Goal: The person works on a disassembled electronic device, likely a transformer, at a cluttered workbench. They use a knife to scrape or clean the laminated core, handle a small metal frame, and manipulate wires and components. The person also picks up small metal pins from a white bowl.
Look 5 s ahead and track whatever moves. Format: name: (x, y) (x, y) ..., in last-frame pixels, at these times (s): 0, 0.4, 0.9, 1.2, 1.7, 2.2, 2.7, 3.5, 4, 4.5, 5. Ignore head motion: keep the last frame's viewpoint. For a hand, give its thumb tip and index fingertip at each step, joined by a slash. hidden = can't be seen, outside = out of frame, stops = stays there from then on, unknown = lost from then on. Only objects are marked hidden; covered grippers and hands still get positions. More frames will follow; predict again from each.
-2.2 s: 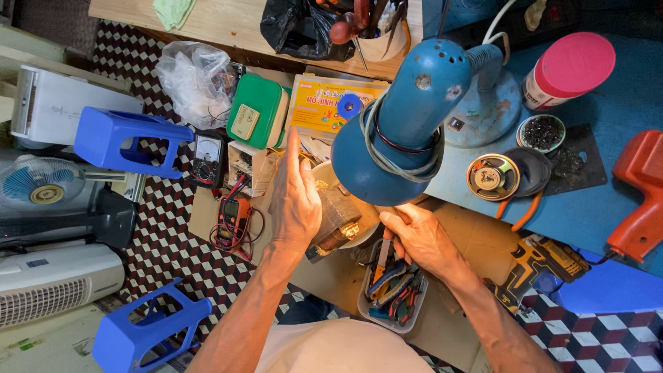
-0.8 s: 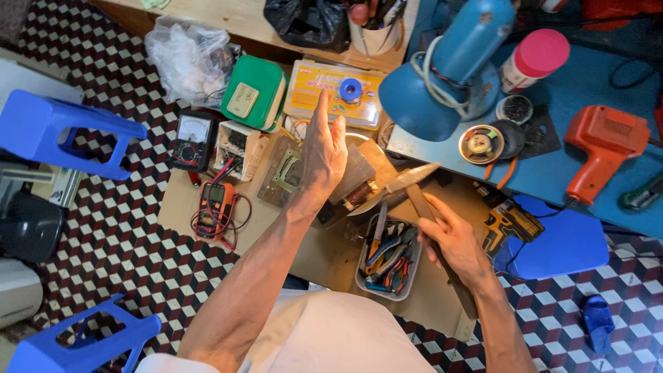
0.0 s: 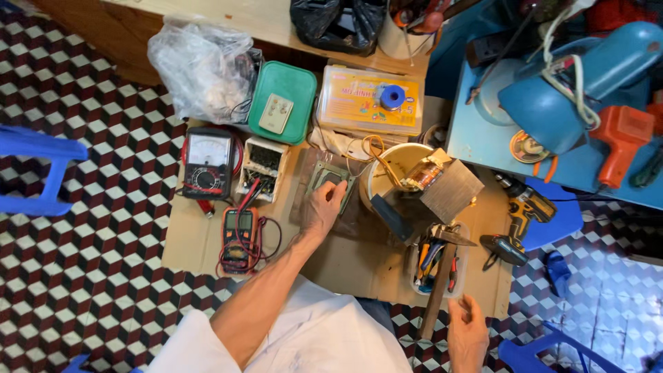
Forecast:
laminated transformer with yellow wires: (445, 186) (445, 186) (445, 186) (445, 186) (445, 186) (445, 186) (445, 186) (445, 186) (458, 176) (429, 202) (448, 205)
thin dark metal lamination strip: hidden hidden (411, 233) (408, 261) (485, 245) (462, 257) (508, 234) (509, 135) stops
thin dark metal lamination strip: (391, 217) (391, 217) (404, 224) (407, 248) (407, 210) (403, 224) hidden hidden hidden hidden (318, 178)
small brown wooden board: (412, 207) (412, 207) (412, 207) (412, 207) (412, 207) (412, 207) (412, 207) (412, 207) (427, 204) (448, 184) (426, 196)
left hand: (342, 189)/(338, 197) (366, 197)/(364, 193) (393, 213)/(390, 213) (409, 221)/(410, 219) (392, 195)/(390, 194) (393, 211)/(389, 209) (411, 243)/(413, 226) (419, 232)/(404, 202) (416, 221)/(399, 212) (408, 221)/(389, 204) (415, 241)/(381, 201)
right hand: (452, 303)/(464, 297) (428, 274)/(429, 271) (411, 246)/(425, 237) (414, 243)/(411, 242) (491, 243)/(492, 238) (461, 262)/(460, 255) (511, 229)/(513, 220) (497, 193)/(533, 162) (441, 211)/(478, 142) (435, 213)/(475, 154) (463, 198)/(466, 160)

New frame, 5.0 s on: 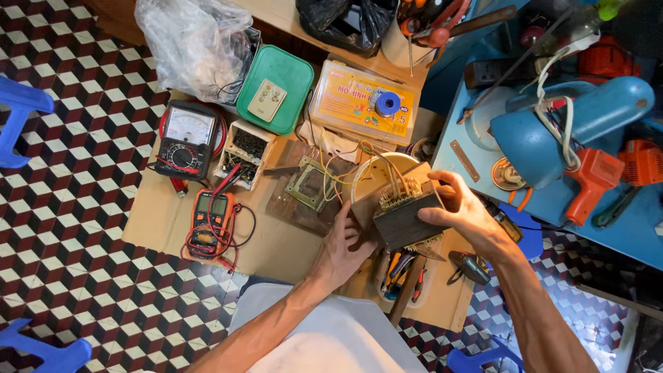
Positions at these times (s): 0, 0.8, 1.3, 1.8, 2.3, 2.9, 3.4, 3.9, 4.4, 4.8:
laminated transformer with yellow wires: (408, 218) (414, 213) (409, 212) (420, 214) (420, 214) (427, 199) (420, 203) (417, 207) stops
thin dark metal lamination strip: (282, 171) (282, 171) (282, 171) (282, 171) (282, 171) (282, 171) (282, 171) (282, 171) (293, 168) (405, 184)
small brown wooden board: (388, 204) (399, 206) (396, 208) (397, 215) (392, 213) (397, 200) (399, 205) (396, 211) (401, 205) (401, 205)
left hand: (371, 246)/(344, 202) (391, 242)/(375, 208) (385, 244)/(368, 210) (361, 242)/(346, 208) (346, 219)/(347, 213) (352, 208)/(356, 207) (353, 201)/(350, 194) (296, 183)/(292, 163) (288, 176)/(288, 164) (385, 194)/(394, 180)
right hand: (423, 214)/(430, 176) (433, 199)/(421, 181) (455, 191)/(454, 176) (458, 250)/(467, 237) (464, 213)/(461, 207) (437, 184)/(433, 178) (432, 195)/(432, 188) (430, 203)/(442, 194) (412, 305)/(412, 300) (416, 294)/(423, 291)

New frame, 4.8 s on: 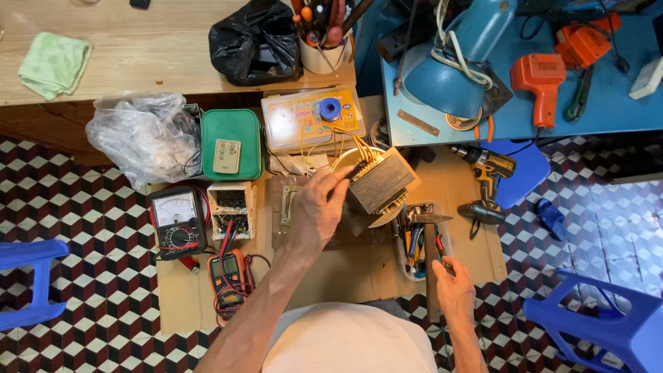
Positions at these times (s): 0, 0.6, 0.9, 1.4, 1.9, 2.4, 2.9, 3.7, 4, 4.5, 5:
wooden-handled hammer: (431, 259) (429, 252) (426, 253) (428, 254) (431, 253) (432, 253) (431, 253) (433, 254) (444, 248) (468, 255) (477, 236)
laminated transformer with yellow wires: (381, 180) (381, 180) (381, 180) (381, 180) (381, 180) (381, 180) (381, 180) (381, 180) (381, 180) (381, 180) (392, 191)
thin dark metal lamination strip: (354, 171) (380, 168) (374, 172) (364, 176) (364, 183) (366, 182) (383, 170) hidden hidden hidden hidden
left hand: (345, 187)/(348, 172) (372, 176)/(368, 170) (363, 182)/(360, 175) (350, 183)/(345, 177) (352, 199)/(348, 197) (353, 198)/(349, 191) (377, 182)/(375, 175) (385, 175)/(379, 173) (360, 166)/(356, 161) (366, 218)/(349, 191) (396, 210)/(364, 179)
right hand: (436, 264)/(444, 259) (422, 261)/(432, 255) (421, 261)/(428, 256) (423, 261)/(430, 256) (424, 258)/(436, 252) (425, 259)/(433, 254) (424, 259)/(435, 253) (425, 259)/(434, 254) (438, 257)/(442, 262) (460, 244)/(457, 254) (459, 232)/(470, 221)

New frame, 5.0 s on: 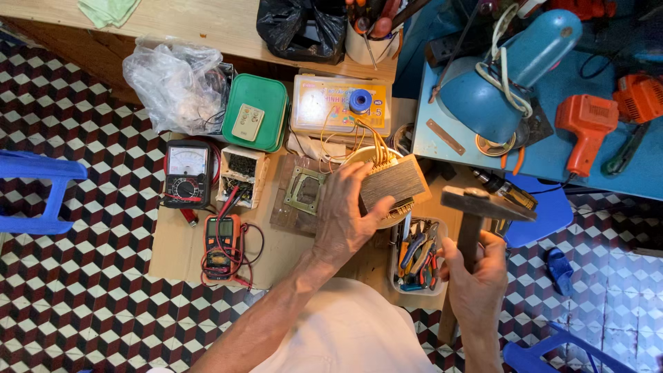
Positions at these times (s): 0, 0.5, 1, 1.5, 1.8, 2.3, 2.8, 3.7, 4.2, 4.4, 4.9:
wooden-handled hammer: (466, 249) (436, 190) (420, 191) (406, 196) (390, 204) (387, 213) (402, 229) (436, 200) (429, 196) (418, 217) (456, 232)
left hand: (390, 203)/(365, 164) (392, 210)/(376, 169) (389, 207)/(375, 169) (376, 216)/(354, 160) (372, 214)/(345, 160) (373, 212)/(348, 161) (372, 209)/(350, 160) (372, 212)/(354, 164) (371, 211)/(353, 164) (374, 211)/(357, 163) (407, 202)/(395, 156)
right hand: (449, 241)/(463, 233) (429, 191)/(441, 165) (415, 199)/(426, 174) (403, 205)/(413, 184) (388, 212)/(397, 187) (382, 224)/(389, 198) (397, 236)/(406, 216) (430, 208)/(442, 193) (422, 207)/(432, 190) (412, 224)/(421, 206) (457, 212)/(451, 198)

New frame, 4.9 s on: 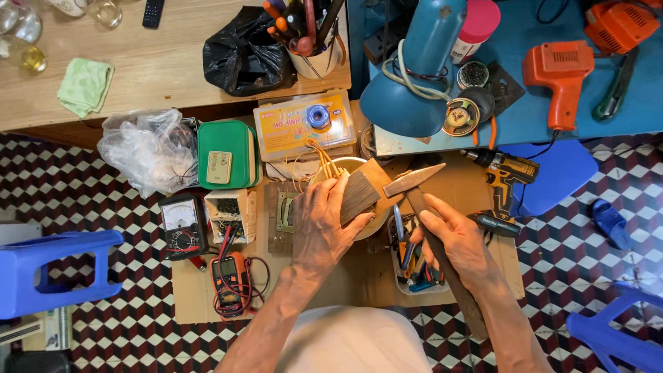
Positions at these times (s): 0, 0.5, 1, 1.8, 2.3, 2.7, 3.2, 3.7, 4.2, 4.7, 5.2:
wooden-handled hammer: (433, 236) (431, 208) (427, 209) (427, 205) (441, 264) (422, 290) stops
laminated transformer with yellow wires: (352, 195) (349, 197) (349, 200) (351, 202) (349, 198) (353, 204) (358, 210) stops
thin dark metal lamination strip: (421, 131) (421, 131) (421, 131) (421, 131) (420, 136) (419, 140) (418, 144) (428, 150) (345, 243) (328, 257) (339, 243)
left hand: (370, 217)/(344, 175) (372, 209)/(356, 169) (372, 209)/(356, 171) (372, 213)/(357, 174) (368, 211)/(347, 170) (365, 226)/(335, 184) (295, 295)/(264, 273) (298, 281)/(280, 253) (322, 271)/(341, 262) (316, 272)/(314, 267) (307, 264)/(324, 259)
right hand: (429, 215)/(428, 198) (412, 197)/(404, 180) (405, 197)/(398, 183) (398, 193)/(392, 173) (422, 243)/(426, 258) (432, 178)/(436, 173) (431, 161)/(435, 154) (433, 167)/(439, 158) (356, 277)/(357, 265) (343, 264)/(349, 255) (343, 255)/(345, 241)

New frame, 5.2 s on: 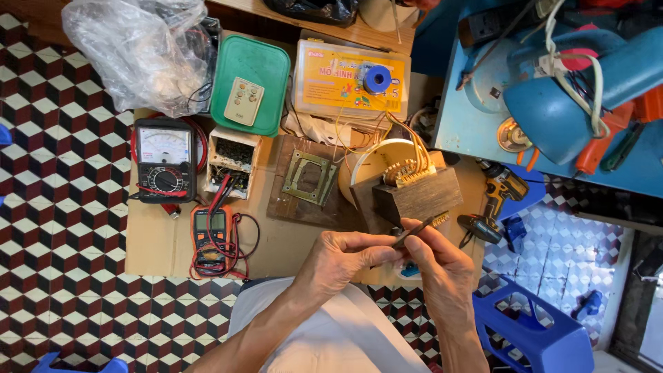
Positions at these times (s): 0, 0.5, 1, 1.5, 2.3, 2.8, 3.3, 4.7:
laminated transformer with yellow wires: (422, 195) (422, 195) (422, 195) (422, 195) (418, 185) (422, 183) (422, 179) (417, 184)
thin dark metal lamination strip: (414, 230) (410, 247) (423, 241) (433, 228) (419, 210) (421, 217) stops
left hand: (386, 251)/(394, 244) (370, 222)/(373, 212) (403, 176)/(400, 173) (408, 171)/(407, 165) (409, 180)/(413, 171) (405, 196)/(419, 169) (394, 221)/(413, 169) (391, 225)/(414, 173)
right hand: (413, 242)/(406, 225) (425, 238)/(412, 225) (437, 234)/(432, 220) (447, 222)/(451, 203) (448, 197)/(456, 185) (453, 196)/(457, 182) (461, 198)/(465, 185) (454, 213)/(464, 199)

